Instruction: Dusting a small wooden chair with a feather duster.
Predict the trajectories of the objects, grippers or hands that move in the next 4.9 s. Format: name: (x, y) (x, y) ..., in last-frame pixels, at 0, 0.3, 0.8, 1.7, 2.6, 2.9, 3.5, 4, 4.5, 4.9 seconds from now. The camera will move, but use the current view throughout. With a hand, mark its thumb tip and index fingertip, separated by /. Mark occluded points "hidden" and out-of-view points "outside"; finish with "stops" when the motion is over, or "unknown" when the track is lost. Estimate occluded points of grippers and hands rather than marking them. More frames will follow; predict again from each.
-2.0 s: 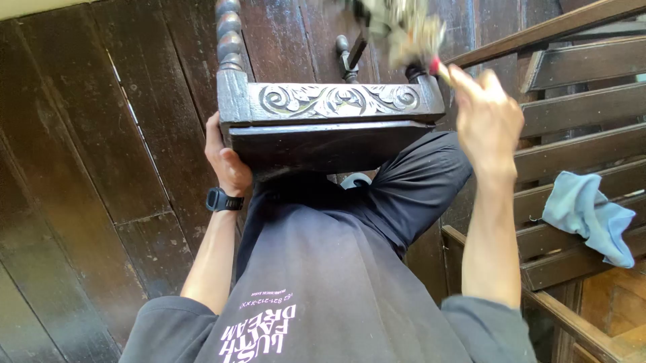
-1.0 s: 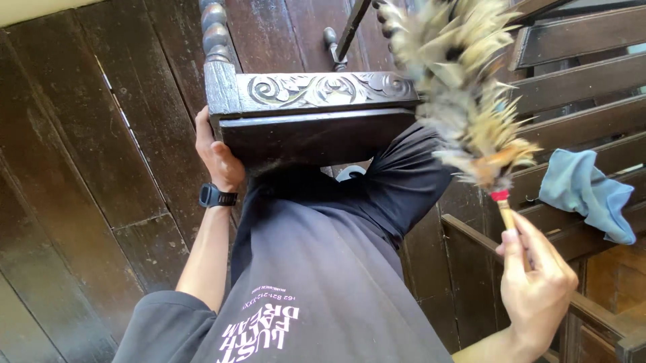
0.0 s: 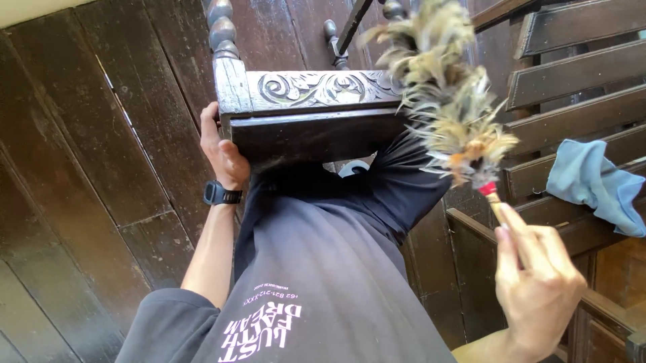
small dark carved wooden chair: (321, 89) (328, 86) (312, 87) (307, 83) (313, 83) (314, 84) (318, 88) (306, 83) (344, 81) (352, 80)
feather duster: (451, 106) (314, 139) (418, 88) (287, 1) (346, 11) outside outside outside outside outside
left hand: (225, 145)/(223, 102) (223, 145)/(221, 100) (223, 144)/(221, 104) (226, 144)/(224, 106) (228, 151)/(227, 101) (220, 128)/(223, 118) (229, 129)/(243, 123) (214, 112)/(242, 100) (260, 101)/(281, 91) (271, 104)/(288, 98)
right hand: (506, 232)/(509, 204) (448, 246)/(448, 223) (523, 211)/(521, 187) (351, 52)/(342, 31) (360, 89)/(360, 86) (333, 70)/(335, 72) (374, 71)/(371, 73) (424, 66)/(413, 75) (442, 80)/(432, 86) (439, 83)/(428, 85)

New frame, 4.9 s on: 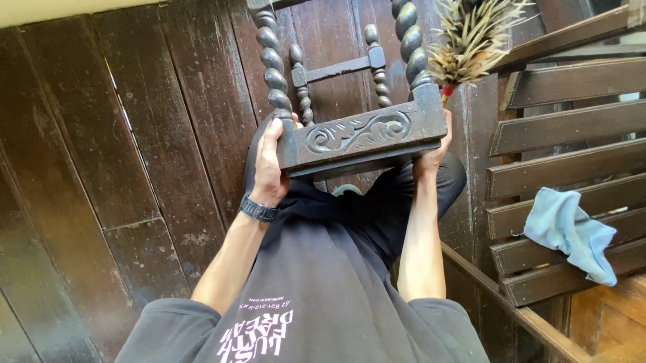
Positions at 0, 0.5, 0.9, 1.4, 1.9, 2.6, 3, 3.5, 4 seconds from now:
small dark carved wooden chair: (353, 106) (366, 96) (370, 83) (365, 73) (349, 65) (351, 71) (378, 86) (391, 88) (376, 102)
feather duster: (467, 45) (488, 40) (496, 28) (496, 11) outside (495, 12) (509, 33) (522, 52) (519, 115)
left hand: (276, 122)/(293, 117) (284, 85)/(303, 91) (267, 60)/(298, 47) (259, 25)/(276, 24) outside/(256, 3) (242, 24)/(259, 23) (287, 65)/(307, 56) (309, 76)/(321, 79) (322, 114)/(324, 103)
right hand: (434, 116)/(423, 117) (434, 103)/(438, 90) (449, 79)/(448, 72) (461, 57)/(446, 61) (454, 46)/(440, 52) (455, 72)/(440, 72) (456, 90)/(456, 85) (471, 98)/(461, 96) (481, 201)/(471, 189)

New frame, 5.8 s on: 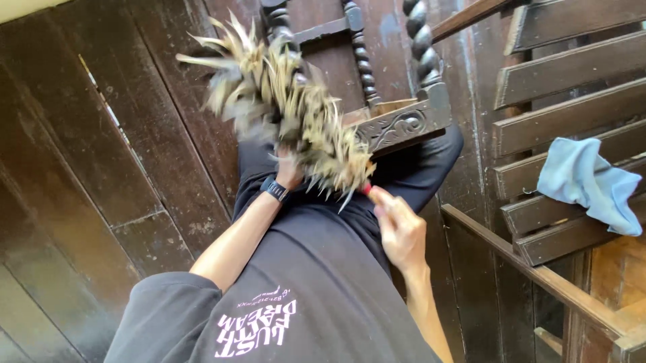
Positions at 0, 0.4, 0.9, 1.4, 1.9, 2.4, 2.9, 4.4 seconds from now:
small dark carved wooden chair: (363, 91) (373, 83) (356, 84) (372, 73) (350, 78) (358, 78) stops
feather duster: (298, 119) (307, 61) (430, 55) (298, 39) (388, 24) (447, 19) outside hidden
left hand: (305, 149)/(310, 141) (289, 129)/(293, 123) (288, 138)/(292, 130) (341, 150)/(349, 150) (369, 137)/(378, 135) (361, 139)/(373, 138) (360, 139)/(370, 138) (361, 143)/(367, 138)
right hand: (376, 207)/(373, 193) (364, 168)/(361, 149) (443, 173)/(445, 155) (374, 146)/(369, 123) (387, 148)/(400, 129) (452, 138)/(454, 119) (473, 44)/(467, 31) outside

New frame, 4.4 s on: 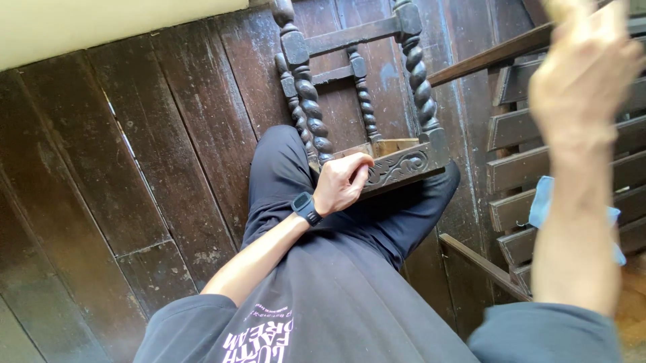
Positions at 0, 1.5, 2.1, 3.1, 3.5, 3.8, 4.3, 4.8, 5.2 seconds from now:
small dark carved wooden chair: (363, 111) (364, 109) (367, 111) (374, 116) (374, 114) (385, 116) (362, 118) (371, 115) (368, 115)
feather duster: hidden (395, 10) (493, 62) (428, 111) (457, 130) (350, 121) (379, 129) (344, 122) (307, 134)
left hand: (366, 169)/(372, 164) (365, 162)/(374, 162) (364, 159)/(374, 160) (364, 157)/(375, 159) (366, 157)/(376, 158) (342, 154)/(353, 152) (315, 176)/(320, 152) (323, 179)/(324, 160) (338, 201)/(332, 171)
right hand: (569, 22)/(564, 12) outside (497, 128)/(497, 123) (450, 209)/(451, 189) (443, 226)/(449, 210) (403, 227)/(402, 210) (400, 241)/(400, 228) (403, 228)/(398, 216) (383, 230)/(380, 216)

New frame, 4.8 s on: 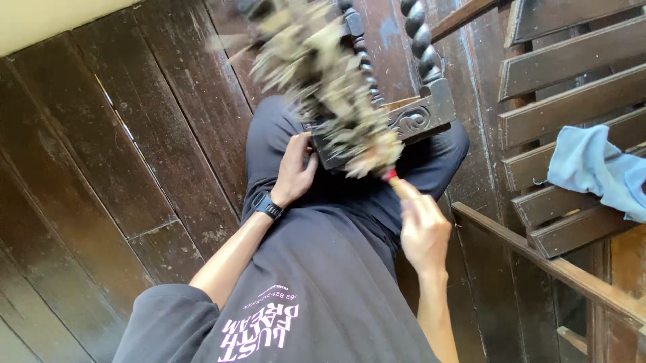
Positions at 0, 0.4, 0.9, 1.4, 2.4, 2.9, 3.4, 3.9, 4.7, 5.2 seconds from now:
feather duster: (333, 91) (295, 107) (341, 49) (411, 26) (285, 7) (264, 6) (314, 9) (412, 29) (375, 37) (423, 22)
left hand: (319, 155)/(319, 134) (335, 177)/(326, 145) (339, 183)/(321, 143) stops
right hand: (403, 200)/(397, 188) (382, 204)/(379, 190) (375, 147)/(372, 128) (423, 137)/(421, 120) (367, 79)/(353, 55) (359, 68)/(347, 49) (359, 92)/(353, 97) (425, 139)/(420, 110) (389, 137)/(382, 109) (420, 126)/(420, 107)

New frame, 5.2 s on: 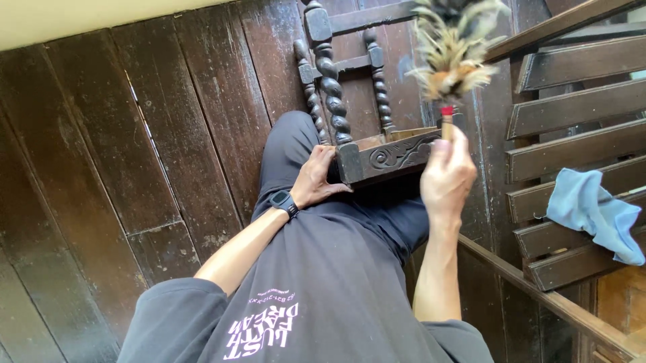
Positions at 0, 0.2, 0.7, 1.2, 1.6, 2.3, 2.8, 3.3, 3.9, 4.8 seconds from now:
small dark carved wooden chair: (382, 103) (384, 100) (381, 100) (386, 106) (378, 108) (378, 112) (395, 114) (382, 117) (366, 118) (387, 116)
feather duster: (451, 52) (330, 51) (428, 40) (326, 73) (398, 85) (383, 114) (354, 131) (376, 133) (437, 146) (344, 134)
left hand: (354, 193)/(342, 155) (352, 192)/(340, 152) (353, 191)/(341, 154) (352, 192)/(340, 152) (352, 191)/(340, 153) (350, 187)/(335, 150) (345, 186)/(334, 149) (348, 185)/(337, 146) (346, 185)/(333, 145) (341, 182)/(331, 146)
right hand: (440, 142)/(441, 125) (380, 142)/(381, 121) (429, 126)/(431, 108) (388, 162)/(375, 134) (420, 181)/(417, 156) (425, 222)/(425, 199) (407, 236)/(407, 215) (410, 246)/(411, 225) (429, 242)/(433, 232) (399, 226)/(397, 219)

